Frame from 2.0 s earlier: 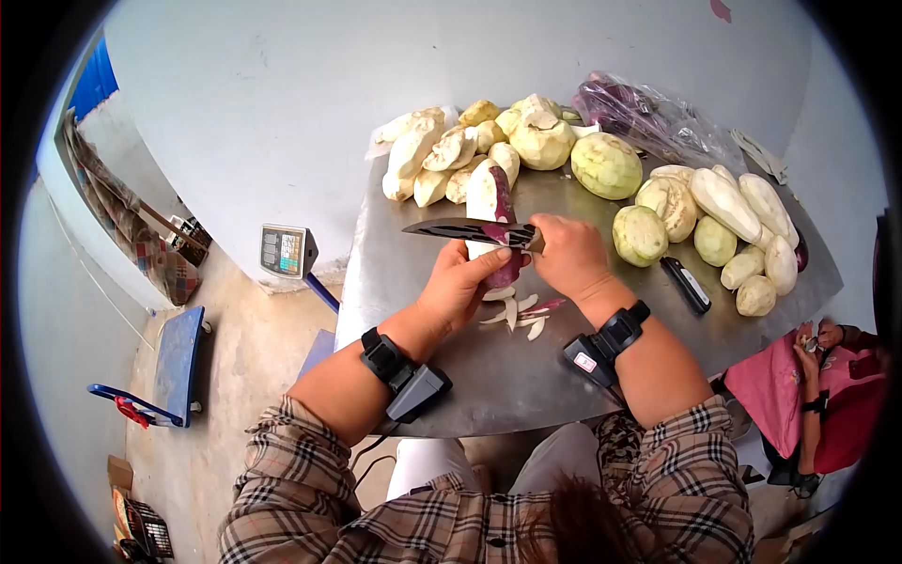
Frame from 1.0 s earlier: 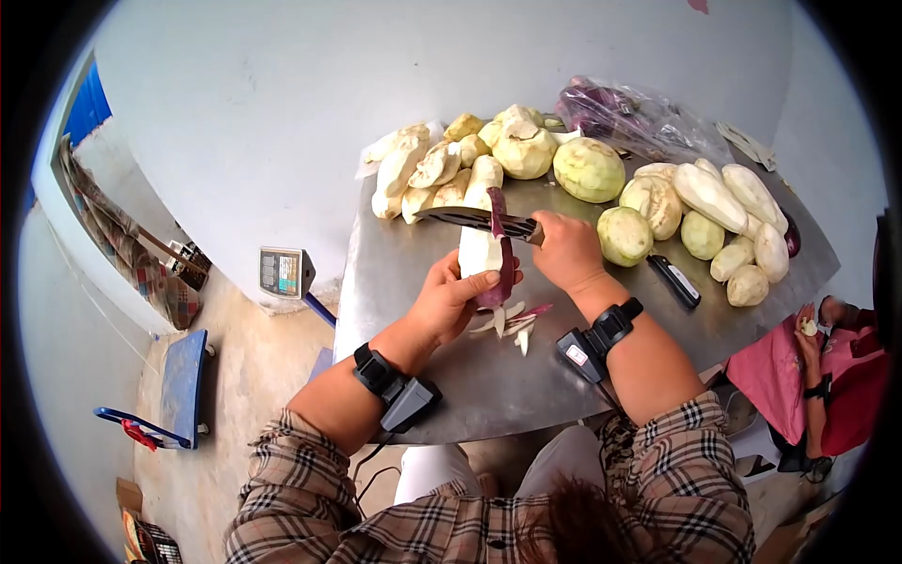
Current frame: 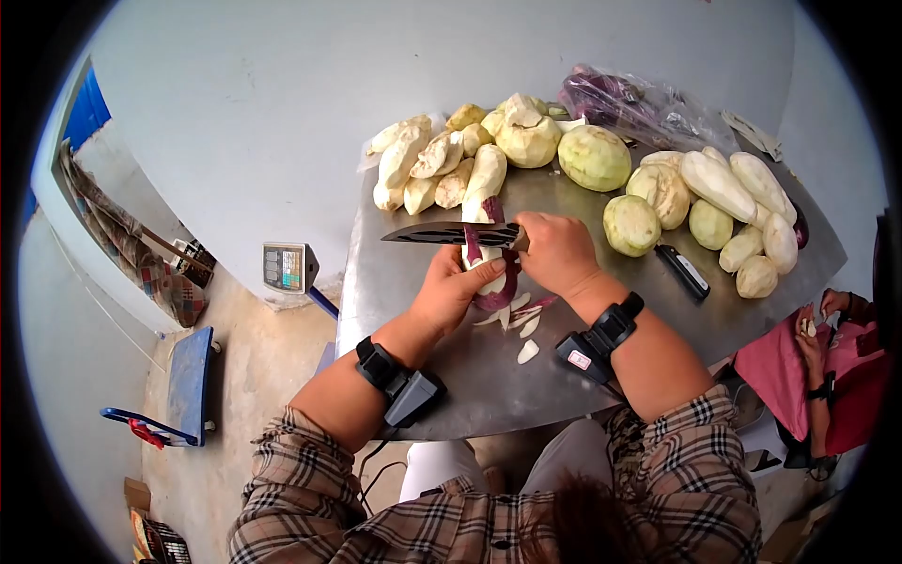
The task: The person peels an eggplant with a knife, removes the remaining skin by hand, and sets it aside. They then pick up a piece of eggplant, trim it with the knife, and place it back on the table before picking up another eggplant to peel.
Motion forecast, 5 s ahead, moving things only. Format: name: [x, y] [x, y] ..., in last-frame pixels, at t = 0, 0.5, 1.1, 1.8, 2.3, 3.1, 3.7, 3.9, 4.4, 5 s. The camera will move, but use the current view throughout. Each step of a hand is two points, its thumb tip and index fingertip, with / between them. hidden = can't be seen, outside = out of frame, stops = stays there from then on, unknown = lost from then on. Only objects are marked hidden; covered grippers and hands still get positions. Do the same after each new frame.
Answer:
partly peeled purple eggplant: [488, 255] [490, 261] [439, 229] [517, 279] [511, 281] [505, 264] [496, 267] [492, 287] [497, 277] [502, 274]
knife with brown handle: [482, 234] [490, 226] [529, 218] [524, 278] stops
left hand: [501, 264]/[508, 247] [502, 264]/[499, 235] [457, 246]/[437, 204] [514, 303]/[520, 266] [526, 291]/[530, 250] [522, 273]/[520, 233] [501, 288]/[506, 251] [494, 307]/[495, 270] [493, 295]/[496, 258] [497, 295]/[501, 258]
right hand: [525, 242]/[524, 232] [533, 234]/[532, 228] [547, 243]/[545, 223] [611, 446]/[607, 446] [586, 448]/[585, 451] [571, 460]/[569, 462] [577, 463]/[571, 458] [592, 447]/[582, 449] [572, 421]/[562, 424] [554, 388]/[552, 387]

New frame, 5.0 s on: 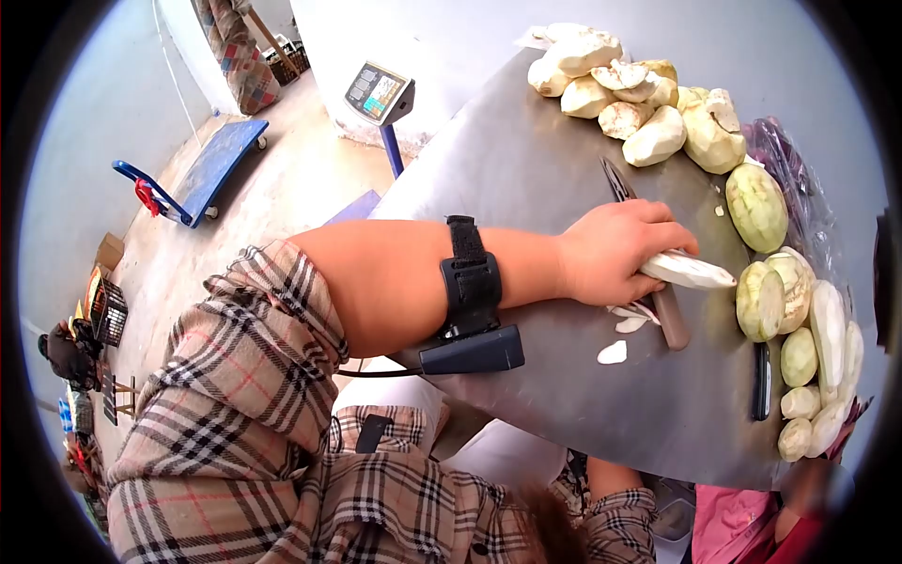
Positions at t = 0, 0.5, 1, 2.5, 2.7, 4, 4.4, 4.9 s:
partly peeled purple eggplant: [676, 268] [677, 272] [674, 268] [678, 193] [624, 213] [549, 239] stops
left hand: [653, 283]/[689, 252] [652, 284]/[687, 253] [651, 284]/[686, 253] [669, 247]/[682, 163] [652, 238]/[640, 142] [376, 331]/[376, 333] [378, 311]/[378, 316] [359, 306]/[354, 336]
right hand: [580, 384]/[576, 381] [546, 474]/[541, 469] [580, 369]/[576, 363] [615, 537]/[611, 523] [638, 507]/[638, 487] [688, 368]/[695, 349] stops

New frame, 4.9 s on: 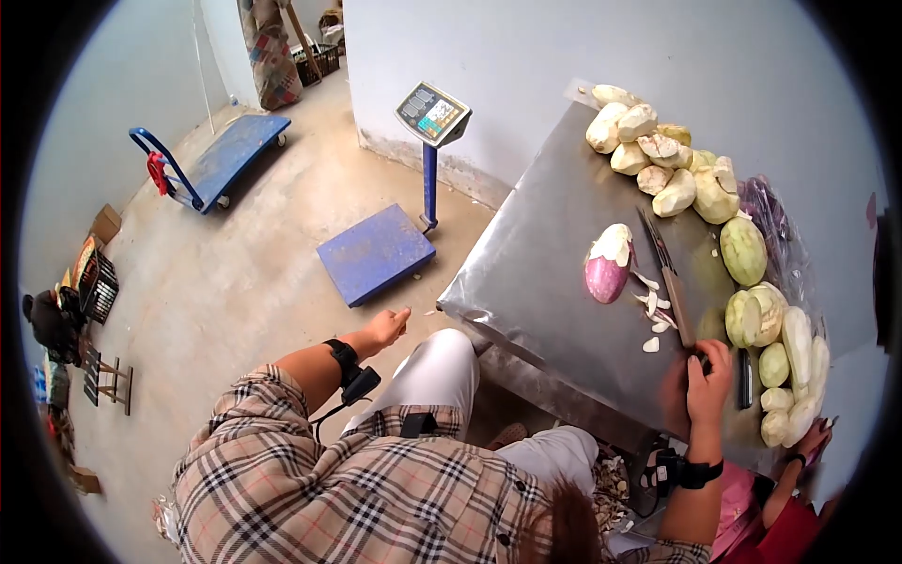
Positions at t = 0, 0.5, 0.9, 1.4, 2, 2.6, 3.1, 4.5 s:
left hand: [410, 308]/[400, 335] [418, 344]/[410, 351] [402, 355]/[398, 349] [386, 348]/[383, 337] [396, 360]/[394, 356] [387, 364]/[388, 359] [390, 349]/[389, 345] [388, 423]/[391, 422]

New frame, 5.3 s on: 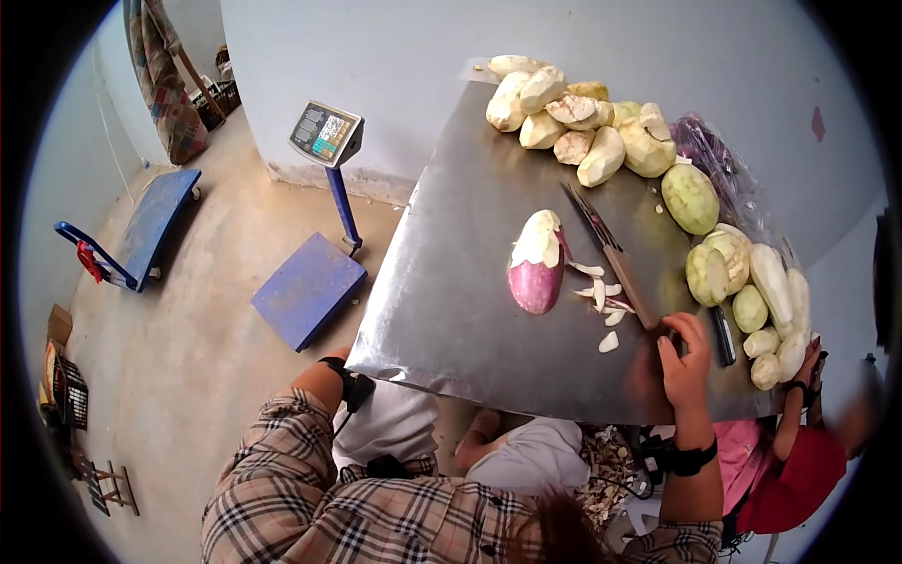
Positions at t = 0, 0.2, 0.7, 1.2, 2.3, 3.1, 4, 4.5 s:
left hand: [371, 364]/[367, 350] [372, 357]/[371, 343] [349, 385]/[362, 387] [412, 360]/[410, 349] [344, 387]/[344, 365] [551, 183]/[549, 143] [547, 228]/[540, 198] [551, 286]/[546, 213]
right hand: [665, 342]/[667, 324] [665, 342]/[666, 326] [667, 344]/[671, 326] [667, 342]/[669, 327] [682, 348]/[686, 337] [571, 424]/[569, 420] [587, 487]/[580, 472] [621, 401]/[623, 386]

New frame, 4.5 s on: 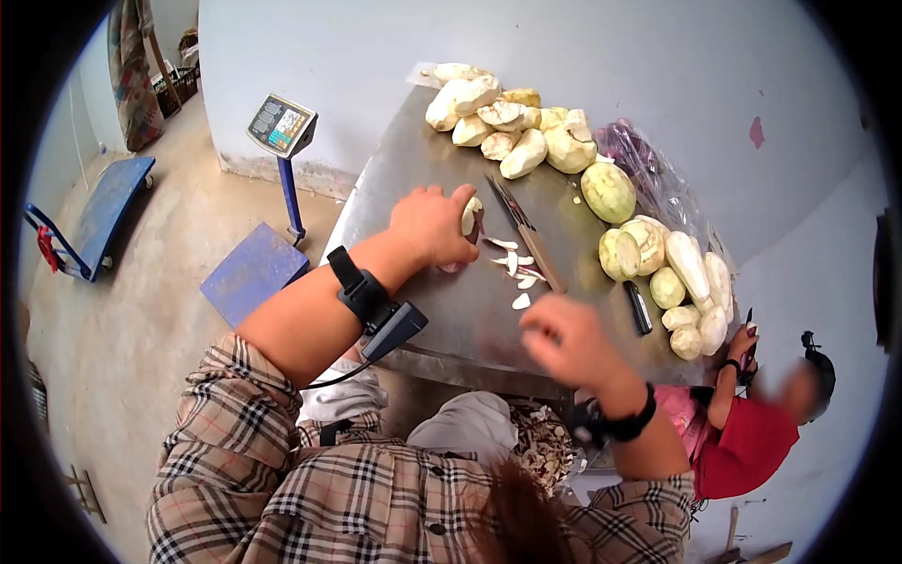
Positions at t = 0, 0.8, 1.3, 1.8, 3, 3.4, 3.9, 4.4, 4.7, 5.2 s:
partly peeled purple eggplant: [467, 226] [465, 200] [470, 198] [468, 200] [471, 204] [470, 201] [476, 202] [479, 204] [477, 194] [477, 187]
left hand: [468, 252]/[466, 195] [460, 227]/[464, 158] [465, 228]/[468, 157] [464, 228]/[468, 152] [465, 232]/[471, 156] [469, 230]/[468, 149] [477, 231]/[474, 149] [478, 232]/[477, 152] [478, 220]/[462, 145] [477, 211]/[452, 136]
right hand: [528, 339]/[529, 327] [503, 391]/[511, 388] [497, 429]/[496, 425] [454, 427]/[452, 419] [503, 441]/[501, 445] [485, 442]/[484, 439] [478, 442]/[479, 432] [469, 422]/[470, 416] [500, 466]/[495, 464] [586, 316]/[579, 302]

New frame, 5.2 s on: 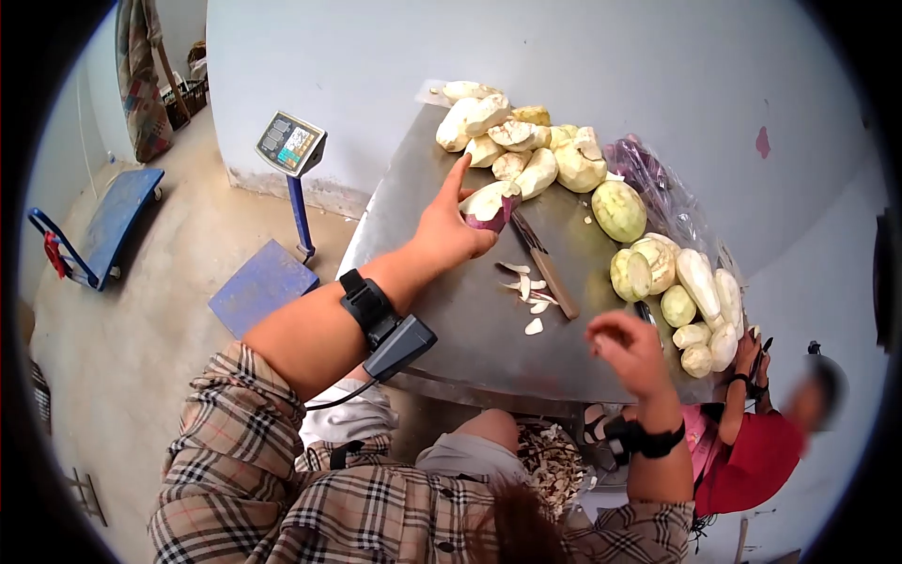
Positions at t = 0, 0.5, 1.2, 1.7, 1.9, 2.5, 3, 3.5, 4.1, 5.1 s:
partly peeled purple eggplant: [488, 210] [469, 201] [500, 194] [517, 198] [520, 197] [518, 190] [534, 197] [537, 201] [534, 202] [525, 201]
knife with brown handle: [538, 254] [537, 253] [571, 216] [539, 235] [551, 232] [537, 230] [531, 232] [538, 233] [544, 229] [535, 226]
left hand: [488, 235]/[462, 157] [486, 220]/[440, 167] [517, 203]/[499, 190] [519, 212]/[516, 193] [521, 210]/[519, 189] [516, 211]/[515, 184] [528, 218]/[532, 202] [527, 221]/[535, 206] [523, 222]/[533, 199] [514, 218]/[524, 205]
right hand: [598, 340]/[591, 327] [548, 272]/[559, 261] [575, 251]/[575, 240] [552, 266]/[547, 256] [562, 259]/[551, 256] [554, 258]/[557, 244] [548, 261]/[554, 249] [552, 261]/[560, 243] [558, 258]/[569, 238] [550, 253]/[561, 229]

